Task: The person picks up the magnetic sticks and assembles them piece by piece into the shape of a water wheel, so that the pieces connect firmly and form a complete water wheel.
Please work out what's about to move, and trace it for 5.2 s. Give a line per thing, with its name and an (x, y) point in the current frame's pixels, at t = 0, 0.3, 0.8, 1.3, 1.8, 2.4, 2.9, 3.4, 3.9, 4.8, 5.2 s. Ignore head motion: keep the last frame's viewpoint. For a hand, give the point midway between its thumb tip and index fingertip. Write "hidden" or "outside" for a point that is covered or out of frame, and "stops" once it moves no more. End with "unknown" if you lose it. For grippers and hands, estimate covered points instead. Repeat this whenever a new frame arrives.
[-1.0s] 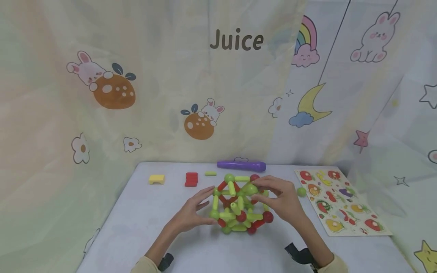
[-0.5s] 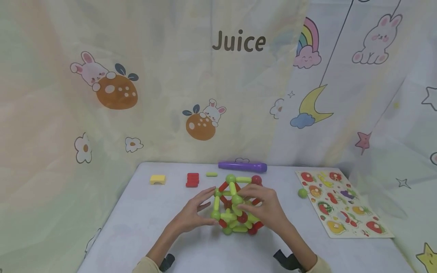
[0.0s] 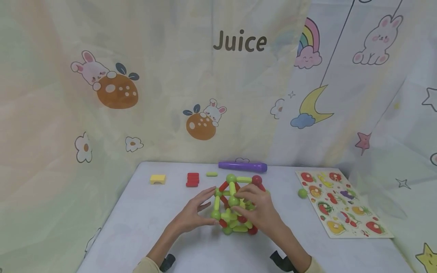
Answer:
red magnetic stick: (192, 186) (192, 186) (192, 186) (192, 186) (192, 186) (193, 184) (195, 186) (202, 182) (253, 200) hidden hidden
left hand: (219, 205) (219, 206) (217, 204) (217, 203) (186, 184) (189, 187) (191, 188) (196, 186) (249, 200) (253, 212) (255, 211)
right hand: (234, 205) (235, 205) (269, 206) (269, 208) stops

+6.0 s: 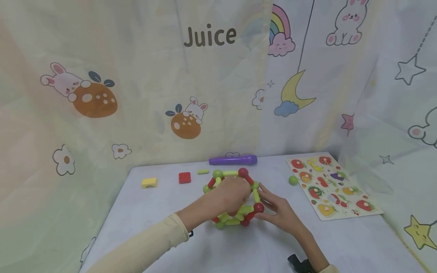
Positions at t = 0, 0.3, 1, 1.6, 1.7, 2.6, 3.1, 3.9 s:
red magnetic stick: (184, 181) (184, 181) (184, 181) (184, 182) (184, 182) (185, 182) (189, 182) (228, 178)
left hand: (244, 205) (244, 204) (189, 170) (180, 183) (180, 184) (183, 186) (188, 187) (227, 186)

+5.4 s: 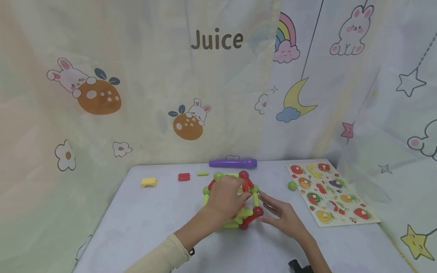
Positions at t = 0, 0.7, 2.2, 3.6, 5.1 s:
green magnetic ball: (292, 186) (292, 186) (288, 188) (245, 198) (245, 197)
left hand: (248, 192) (209, 200) (213, 202) unknown
right hand: (260, 206) (260, 206) (290, 188) (252, 198) (262, 210)

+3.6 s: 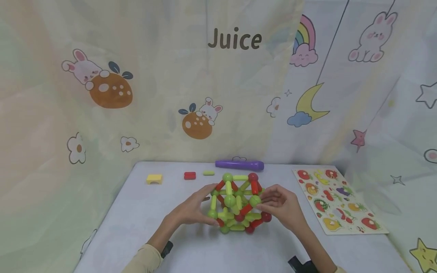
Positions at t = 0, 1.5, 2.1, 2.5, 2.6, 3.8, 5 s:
red magnetic stick: (190, 177) (190, 178) (191, 178) (191, 182) (192, 183) (215, 198) (218, 208)
right hand: (262, 202) (271, 214) (268, 216) stops

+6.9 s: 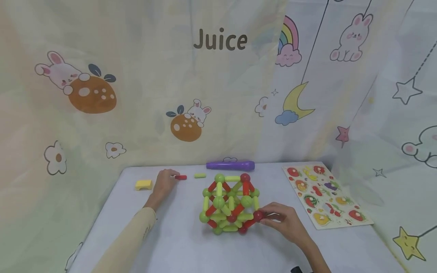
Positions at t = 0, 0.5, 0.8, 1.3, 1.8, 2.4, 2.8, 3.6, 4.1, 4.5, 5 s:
red magnetic stick: (181, 177) (181, 181) (192, 179) (232, 196) (235, 200) stops
left hand: (177, 179) (178, 184) (189, 183) (226, 199) (233, 204) (235, 203) (241, 205) (226, 183) (227, 179) (205, 168) (196, 176)

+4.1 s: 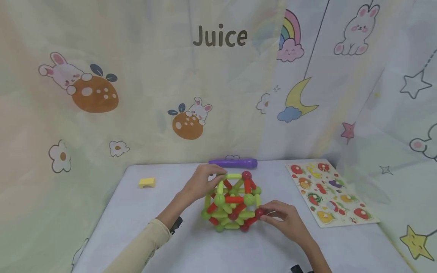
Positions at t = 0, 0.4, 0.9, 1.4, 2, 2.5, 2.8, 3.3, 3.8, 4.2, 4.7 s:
lime green magnetic stick: (202, 174) (202, 174) (203, 173) (203, 175) (206, 170) (248, 186) (262, 198) (267, 206) (264, 209) (262, 207) (259, 207)
left hand: (228, 177) (207, 166) (198, 174) (199, 176) (202, 171) (241, 185) (257, 196) (261, 204) (263, 207) (257, 203) (258, 207)

